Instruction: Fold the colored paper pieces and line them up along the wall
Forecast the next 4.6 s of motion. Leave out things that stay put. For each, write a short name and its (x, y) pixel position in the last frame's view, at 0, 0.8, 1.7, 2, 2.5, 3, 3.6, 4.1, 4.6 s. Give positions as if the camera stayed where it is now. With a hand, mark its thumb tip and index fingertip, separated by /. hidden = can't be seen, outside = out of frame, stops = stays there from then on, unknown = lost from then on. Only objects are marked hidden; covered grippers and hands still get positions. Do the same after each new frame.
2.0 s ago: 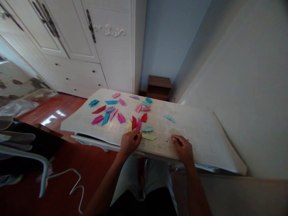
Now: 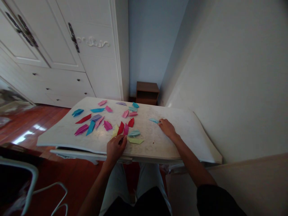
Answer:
light blue folded paper: (154, 121) (160, 135) (163, 135) (167, 132) (193, 116) (189, 114) (188, 113) (189, 113) (191, 114)
left hand: (126, 137)/(126, 139) (155, 133)/(153, 134) (157, 134)/(154, 140) (158, 135)/(157, 139) (161, 138)/(160, 142) (161, 139)/(160, 143) (163, 140)/(161, 145) (163, 141)/(161, 145) (161, 143)/(160, 146)
right hand: (159, 124)/(159, 122) (166, 137)/(162, 139) (166, 137)/(164, 140) (172, 133)/(170, 137) (195, 116)/(196, 119) (194, 114)/(193, 115) (187, 116)/(188, 113) (188, 116)/(188, 113) (167, 129)/(165, 127)

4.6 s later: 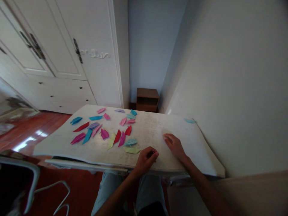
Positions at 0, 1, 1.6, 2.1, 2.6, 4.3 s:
yellow folded paper: (111, 140) (110, 140) (117, 145) (161, 130) (181, 120) (180, 119)
left hand: (158, 153)/(157, 156) (109, 147)/(108, 148) (109, 144)/(110, 142) (155, 127)/(153, 126) (178, 115)/(176, 115) (179, 136)/(180, 135)
right hand: (165, 137)/(163, 136) (151, 150)/(149, 148) (150, 150)/(149, 149) (157, 147)/(154, 147) (180, 140)/(178, 140) (184, 141)/(181, 140)

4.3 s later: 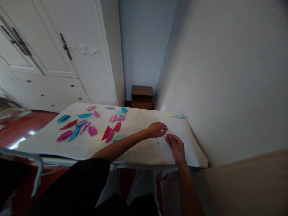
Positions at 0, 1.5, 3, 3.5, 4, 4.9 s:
light green folded paper: hidden (118, 142) (160, 117) (158, 114) (158, 114) (161, 114)
left hand: (166, 131)/(166, 130) (104, 143)/(106, 137) (139, 146)/(141, 147) (139, 148)/(141, 148) (139, 149)/(142, 149) (121, 143)/(125, 143)
right hand: (170, 136)/(168, 135) (113, 145)/(115, 142) (163, 115)/(163, 115) (154, 119)/(156, 116) (154, 117)/(156, 115) (122, 137)/(125, 144)

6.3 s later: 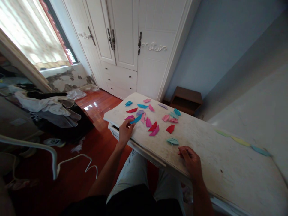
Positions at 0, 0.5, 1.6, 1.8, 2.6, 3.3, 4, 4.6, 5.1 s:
bright blue folded paper: (136, 120) (179, 125) (262, 153) (263, 153) (264, 155) (265, 156) (260, 155) stops
left hand: (134, 123)/(134, 120) (174, 126)/(173, 123) (262, 151)/(254, 149) (262, 151)/(253, 147) (255, 152)/(253, 153) (259, 153)/(254, 153) (268, 164)/(264, 163) (183, 151)/(178, 155) (166, 138)/(163, 145)
right hand: (181, 147)/(179, 150) (187, 149)/(183, 152) (246, 170)/(237, 169) (247, 170)/(238, 169) (248, 171)/(238, 169) (247, 170)/(237, 169) (248, 172)/(237, 169) (227, 160)/(222, 160) (164, 127)/(162, 125)

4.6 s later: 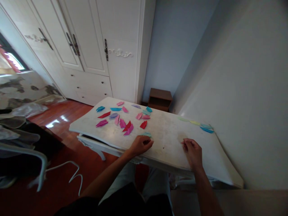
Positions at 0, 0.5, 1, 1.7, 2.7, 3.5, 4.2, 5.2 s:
long pink folded paper: (117, 120) (117, 120) (117, 121) (119, 115) (134, 133) (133, 133) (137, 133) (181, 130)
left hand: (153, 142)/(150, 146) (138, 134)/(136, 141) (137, 136)/(135, 142) (137, 136)/(135, 143) (131, 129)/(131, 130) (130, 131)/(129, 130) (133, 133)/(135, 133) (176, 129)/(175, 132)
right hand: (184, 139)/(182, 140) (136, 125)/(134, 123) (117, 124)/(117, 120) (123, 116)/(123, 117) (138, 136)/(138, 128) (135, 130)/(137, 130) (142, 133)/(142, 131) (189, 130)/(186, 133)

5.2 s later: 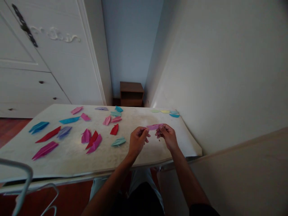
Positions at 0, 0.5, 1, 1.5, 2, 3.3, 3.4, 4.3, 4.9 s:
long pink folded paper: (153, 127) (164, 116) stops
left hand: (148, 128)/(148, 131) (162, 142)/(164, 143) (163, 144)/(165, 144) (163, 146)/(165, 146) (163, 147)/(165, 146) (163, 147)/(165, 147) (163, 146)/(165, 146) (135, 138)/(137, 137) (41, 143)/(41, 139)
right hand: (160, 126)/(158, 129) (166, 115)/(168, 117) (162, 120)/(162, 116) (162, 119)/(162, 117) (169, 117)/(170, 114) (162, 118)/(161, 114) (162, 118)/(161, 114) (152, 141)/(150, 146) (144, 142)/(145, 143)

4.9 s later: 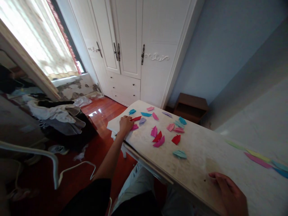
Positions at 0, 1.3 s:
long red folded paper: (136, 119) (169, 138)
left hand: (132, 120)/(132, 118) (163, 135)/(162, 133)
right hand: (216, 174)/(212, 175) (185, 153)/(184, 149)

